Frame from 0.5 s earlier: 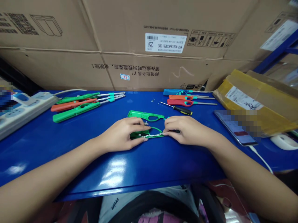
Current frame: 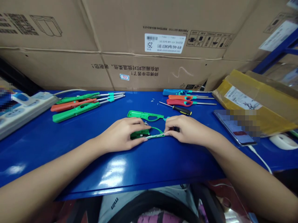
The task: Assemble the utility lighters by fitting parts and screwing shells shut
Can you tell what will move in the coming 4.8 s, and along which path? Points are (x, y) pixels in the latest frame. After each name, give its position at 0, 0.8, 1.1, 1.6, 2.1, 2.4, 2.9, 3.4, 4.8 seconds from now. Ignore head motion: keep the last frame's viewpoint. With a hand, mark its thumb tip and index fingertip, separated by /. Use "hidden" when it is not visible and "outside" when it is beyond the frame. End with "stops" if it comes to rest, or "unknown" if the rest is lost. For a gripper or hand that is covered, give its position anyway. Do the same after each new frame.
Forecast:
open green lighter body with wires and metal nozzle: (151, 133) (150, 138) (151, 137) (149, 141) (149, 141) (148, 141) (147, 144) (148, 137) (149, 133)
small teal plastic trigger: (167, 119) (167, 119) (167, 119) (167, 119) (165, 119) (160, 125) (163, 123) (159, 125) (152, 130)
left hand: (146, 138)/(152, 130) (146, 138)/(148, 138) (147, 137)/(149, 138) (147, 133)/(152, 131) (147, 135)/(153, 131) (147, 134)/(152, 131) (147, 136)/(151, 133) (145, 134)/(150, 132) (146, 131)/(152, 127)
right hand: (166, 132)/(169, 136) (167, 137)/(168, 138) (167, 138)/(168, 139) (166, 124)/(166, 120) (167, 124)/(167, 119) (161, 126)/(158, 124) (159, 119)/(159, 120) (159, 125)/(156, 122) (153, 134)/(152, 129)

